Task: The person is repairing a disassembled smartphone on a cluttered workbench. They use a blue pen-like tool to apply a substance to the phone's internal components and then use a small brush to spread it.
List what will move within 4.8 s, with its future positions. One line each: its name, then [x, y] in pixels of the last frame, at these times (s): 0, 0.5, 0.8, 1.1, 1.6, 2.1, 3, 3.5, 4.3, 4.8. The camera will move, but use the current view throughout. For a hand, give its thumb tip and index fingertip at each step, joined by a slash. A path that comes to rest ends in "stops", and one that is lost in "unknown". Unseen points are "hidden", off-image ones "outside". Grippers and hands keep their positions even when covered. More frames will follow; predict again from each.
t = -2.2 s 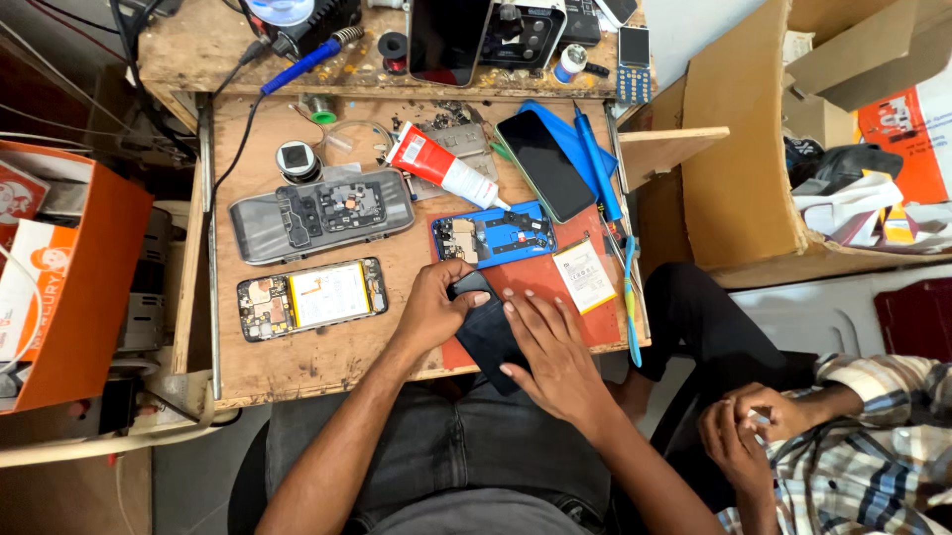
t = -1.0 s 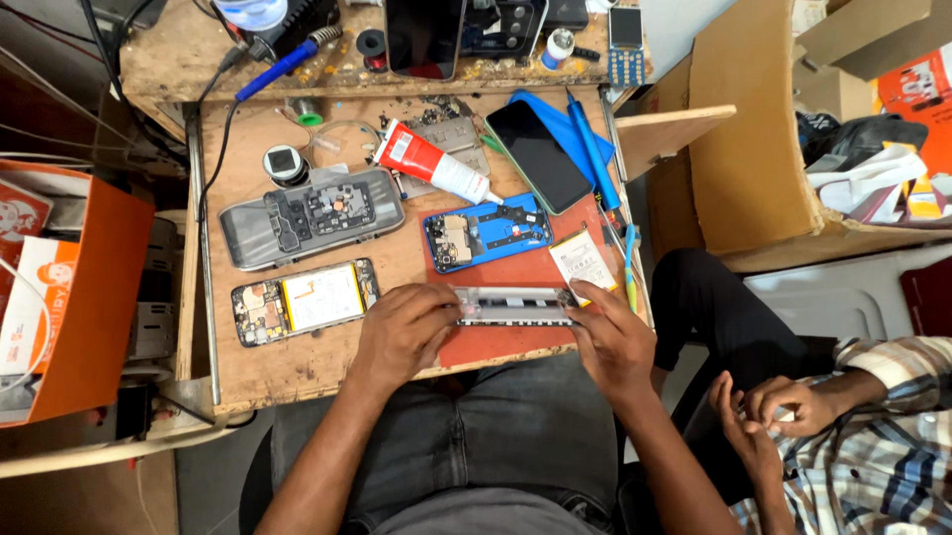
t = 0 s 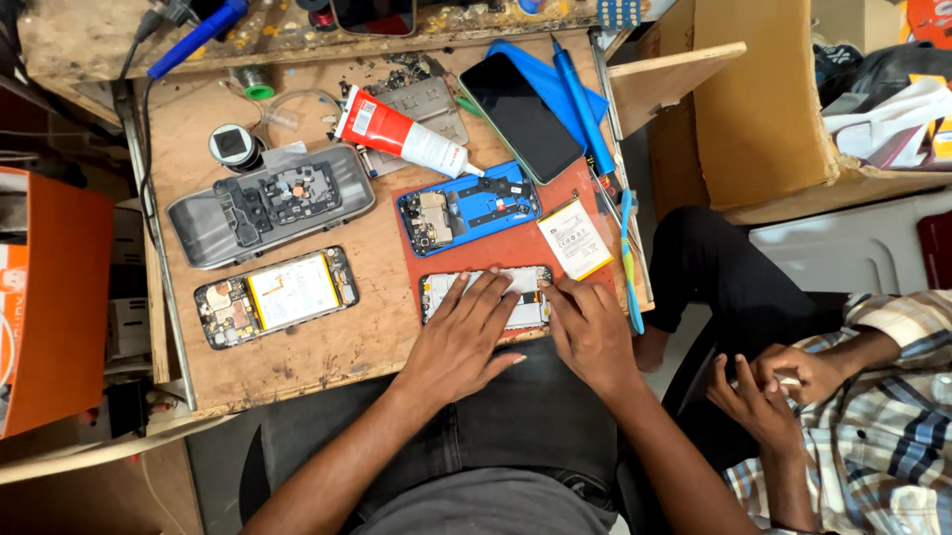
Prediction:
white phone battery with yellow edges: [574, 239] [574, 239] [574, 239] [574, 239] [574, 239] [574, 239] [573, 214] [561, 236] stops
left hand: [522, 360]/[513, 290] [517, 353]/[514, 287] [517, 355]/[513, 288] [517, 353]/[512, 287] [514, 353]/[510, 289] [512, 335]/[505, 299] [522, 364]/[566, 306] [441, 256]/[419, 215] [439, 246]/[421, 186] [440, 227]/[427, 201]
right hand: [551, 305]/[544, 282] [551, 305]/[547, 290] [549, 307]/[544, 288] [550, 304]/[548, 293] [547, 303]/[542, 289] [576, 276]/[582, 241] [573, 225]/[579, 202] [567, 245]/[567, 207] [535, 271]/[531, 242] [545, 270]/[542, 242]

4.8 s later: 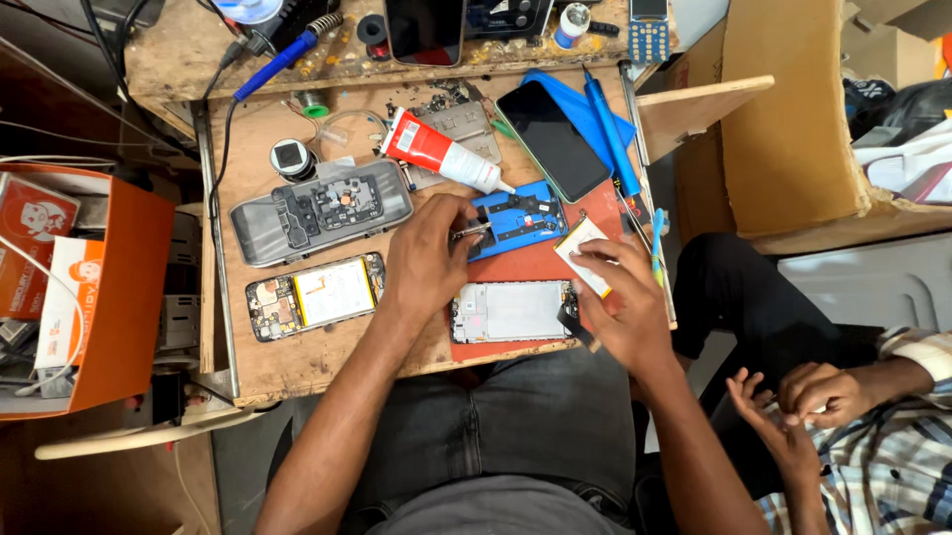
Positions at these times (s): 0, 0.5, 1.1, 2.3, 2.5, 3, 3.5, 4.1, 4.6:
small phone motherboard with metal shields: [472, 233] [503, 313] [593, 247] [478, 306] [474, 311] [471, 311] [470, 302] [470, 314] [468, 312]
left hand: [477, 238]/[468, 214] [508, 331]/[505, 282] [540, 354]/[522, 316] [563, 399]/[564, 353] [561, 403]/[564, 360] [559, 394]/[585, 331] [490, 357]/[478, 347] [460, 356]/[448, 318] [459, 357]/[445, 311]
right hand: [575, 285]/[574, 258] [515, 326]/[520, 299] [611, 249]/[614, 235] [478, 307]/[475, 282] [471, 302]/[466, 277] [467, 302]/[469, 278] stops

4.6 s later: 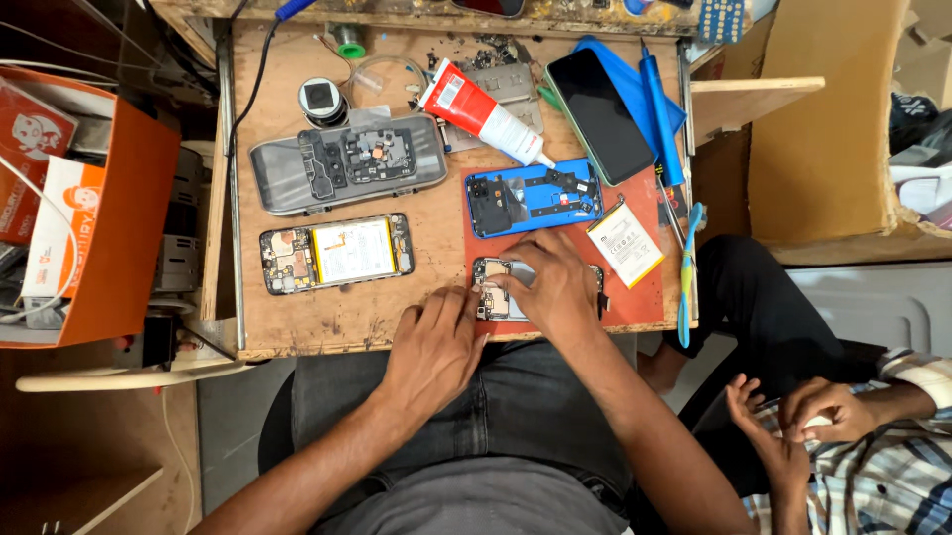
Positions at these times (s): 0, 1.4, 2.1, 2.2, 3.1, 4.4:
left hand: [482, 336]/[472, 288] [511, 324]/[501, 269] [511, 326]/[499, 270] [508, 326]/[497, 271] [503, 327]/[497, 271] [498, 319]/[497, 271]
right hand: [494, 279]/[506, 257] [524, 258]/[519, 254] [519, 255]/[517, 248] [519, 254]/[516, 247] [523, 256]/[517, 256] [539, 250]/[533, 254]

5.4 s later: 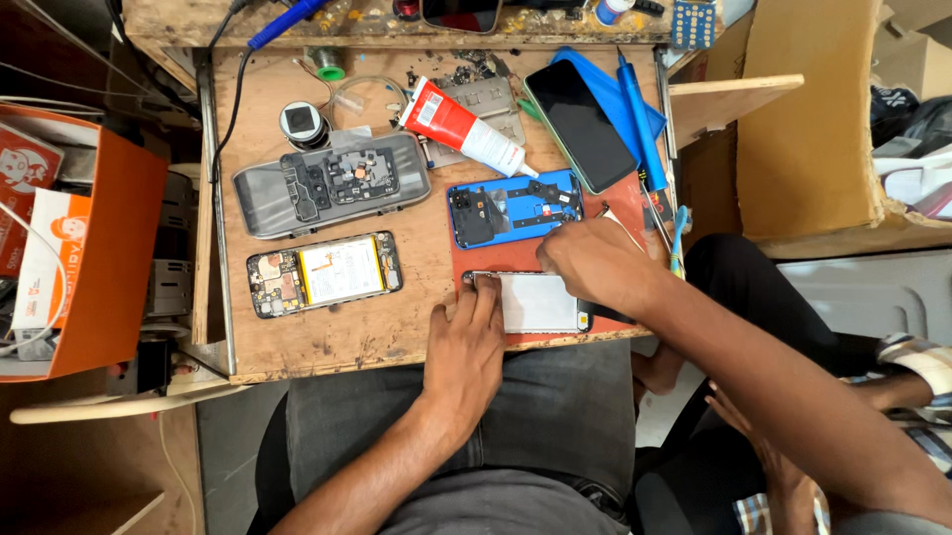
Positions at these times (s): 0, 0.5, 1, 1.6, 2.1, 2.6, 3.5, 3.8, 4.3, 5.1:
phone screen assembly with silver inner frame: [527, 302] [527, 302] [527, 302] [537, 303] [535, 320] [572, 429] [562, 433] stops
left hand: [490, 334]/[486, 281] [491, 333]/[487, 281] [491, 333]/[488, 283] [566, 351]/[557, 271] [555, 354]/[563, 289] [551, 372]/[563, 362] [540, 371]/[550, 373] [540, 375]/[550, 376] [544, 381]/[554, 382] [546, 388]/[554, 384]
right hand: [568, 266]/[559, 270] [581, 268]/[573, 271] [590, 271]/[586, 272] [623, 326]/[631, 291] [590, 331]/[607, 292] [581, 382]/[580, 346] [557, 385]/[553, 372] [555, 389]/[557, 380] [558, 391]/[558, 367] [558, 394]/[557, 372]

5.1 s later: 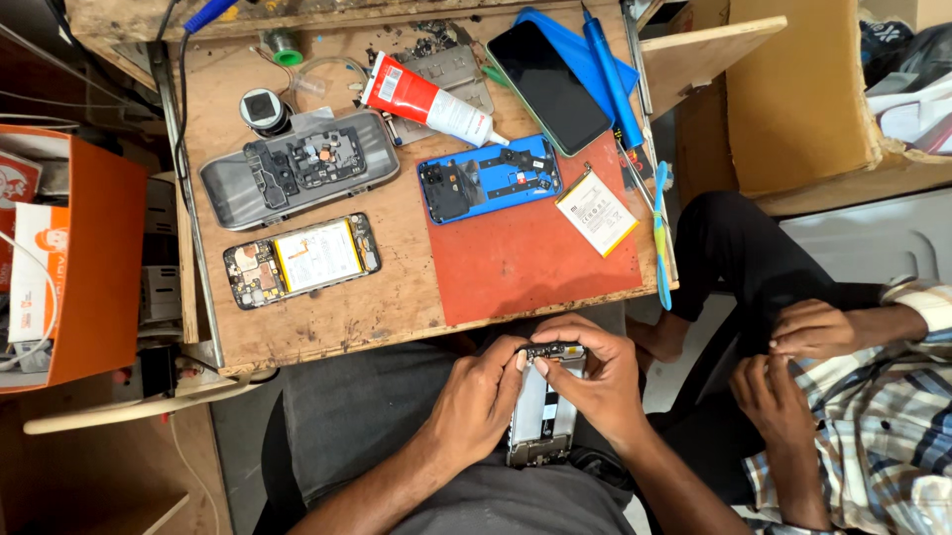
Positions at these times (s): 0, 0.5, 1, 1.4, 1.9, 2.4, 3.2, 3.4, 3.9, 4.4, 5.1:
phone screen assembly with silver inner frame: [546, 404] [547, 405] [548, 405] [547, 405] [550, 404] [553, 404] [457, 287] [440, 263] [521, 268] stops
white phone battery with yellow edges: [597, 213] [597, 213] [597, 213] [597, 213] [597, 213] [597, 213] [597, 213] [584, 195] [651, 210] [558, 216] [518, 242]
left hand: [523, 358]/[531, 354] [524, 359]/[534, 355] [526, 361]/[535, 354] [525, 356]/[538, 354] [527, 359]/[539, 353] [528, 363]/[538, 359] [434, 275]/[433, 265] [417, 251]/[412, 245] [504, 255]/[503, 241] [553, 308]/[533, 272] [497, 310]/[465, 231]
right hand: [539, 365]/[536, 343] [538, 366]/[538, 344] [539, 367]/[537, 346] [540, 368]/[537, 345] [540, 366]/[540, 347] [544, 370]/[541, 344] [582, 252]/[612, 197] [567, 241]/[597, 179] [655, 228]/[663, 211] [576, 216]/[571, 189] [532, 238]/[526, 225]

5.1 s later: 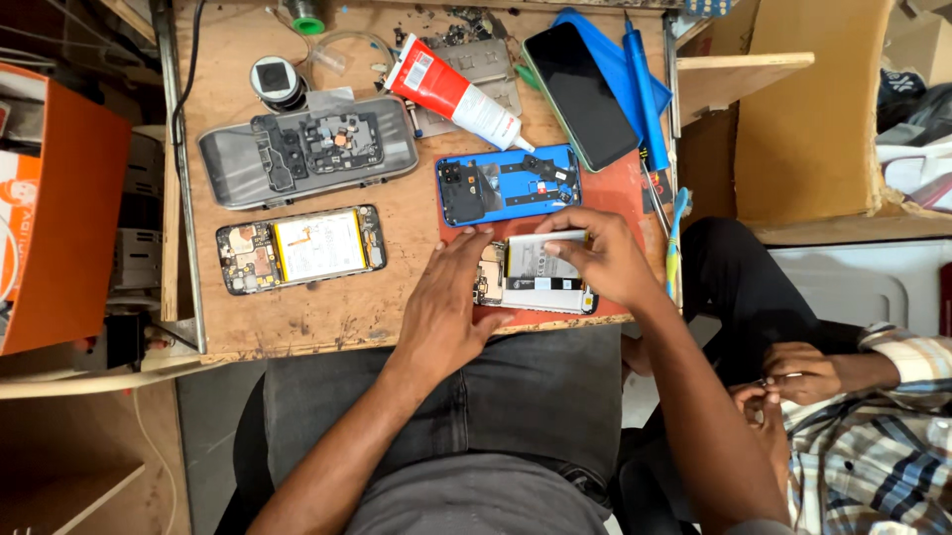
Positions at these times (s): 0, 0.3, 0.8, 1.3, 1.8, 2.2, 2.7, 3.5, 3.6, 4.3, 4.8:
white phone battery with yellow edges: [544, 257] [550, 262] [541, 279] [527, 281] [527, 281] [527, 281] [527, 281] [527, 281] [527, 281] [527, 281] hidden
left hand: [506, 319]/[485, 235] [504, 310]/[487, 241] [499, 306]/[487, 246] [491, 340]/[494, 290] [478, 351]/[497, 290] [488, 354]/[496, 293] [495, 360]/[494, 295] [482, 345]/[489, 287] [483, 343]/[487, 284] [488, 335]/[489, 279] [490, 335]/[489, 284]
right hand: [547, 248]/[542, 235] [550, 255]/[550, 239] [547, 278]/[548, 243] [591, 257]/[590, 245] [527, 294]/[512, 272] [539, 296]/[512, 272] [532, 295]/[507, 273] [522, 299]/[508, 281] [527, 275]/[516, 257] [516, 279]/[507, 260] [511, 288]/[509, 275]

